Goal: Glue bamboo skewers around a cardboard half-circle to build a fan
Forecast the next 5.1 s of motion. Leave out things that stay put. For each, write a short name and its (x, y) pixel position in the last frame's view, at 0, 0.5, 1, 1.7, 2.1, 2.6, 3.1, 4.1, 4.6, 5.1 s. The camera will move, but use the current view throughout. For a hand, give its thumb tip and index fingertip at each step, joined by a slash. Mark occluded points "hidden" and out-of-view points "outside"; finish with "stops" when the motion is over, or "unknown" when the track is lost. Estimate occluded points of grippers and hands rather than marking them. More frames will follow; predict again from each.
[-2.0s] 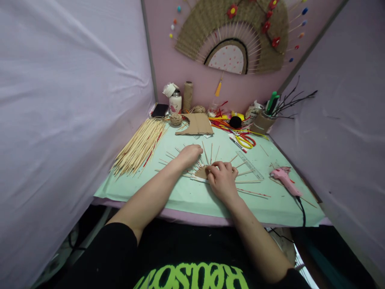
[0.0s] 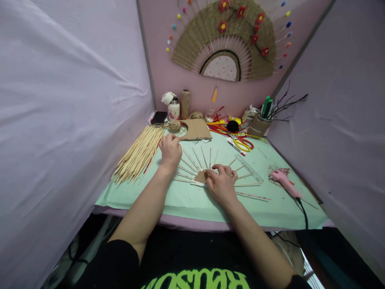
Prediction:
left hand: (177, 144)/(184, 140) (197, 160)/(202, 159) (197, 161)/(201, 162) (201, 166)/(202, 163) stops

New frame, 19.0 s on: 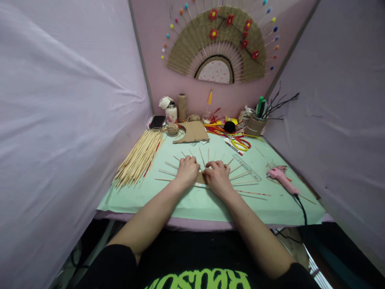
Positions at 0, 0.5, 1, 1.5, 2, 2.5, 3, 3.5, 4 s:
left hand: (197, 169)/(197, 171) (197, 169)/(198, 171) (197, 169)/(198, 171) (198, 169)/(198, 171) (197, 169)/(198, 171) (197, 169)/(198, 171) (197, 169)/(198, 171) (197, 166)/(203, 158) (198, 168)/(205, 155)
right hand: (206, 172)/(203, 176) (207, 172)/(203, 175) (206, 173)/(203, 175) (206, 173)/(203, 176) (206, 173)/(203, 175) (206, 173)/(203, 175) (206, 173)/(203, 175) (211, 171)/(206, 166) (208, 173)/(204, 172)

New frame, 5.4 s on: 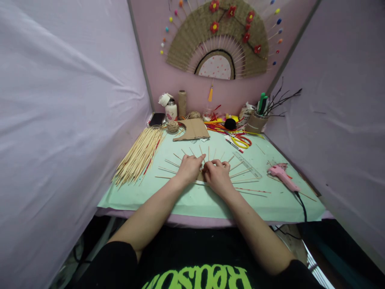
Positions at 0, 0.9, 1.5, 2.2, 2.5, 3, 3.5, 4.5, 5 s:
pink hot glue gun: (283, 177) (283, 177) (283, 177) (283, 177) (283, 177) (283, 177) (284, 170) (247, 170) (225, 170)
left hand: (199, 165)/(205, 155) (199, 165)/(205, 156) (199, 165)/(205, 156) (199, 165)/(205, 157) (199, 165)/(205, 157) (199, 165)/(205, 157) (197, 163)/(206, 157) (202, 157)/(203, 159) (194, 146)/(197, 149)
right hand: (208, 171)/(204, 170) (208, 171)/(203, 170) (208, 170)/(203, 170) (208, 171)/(204, 169) (208, 171)/(204, 170) (211, 168)/(206, 165) (278, 167)/(282, 161) unknown

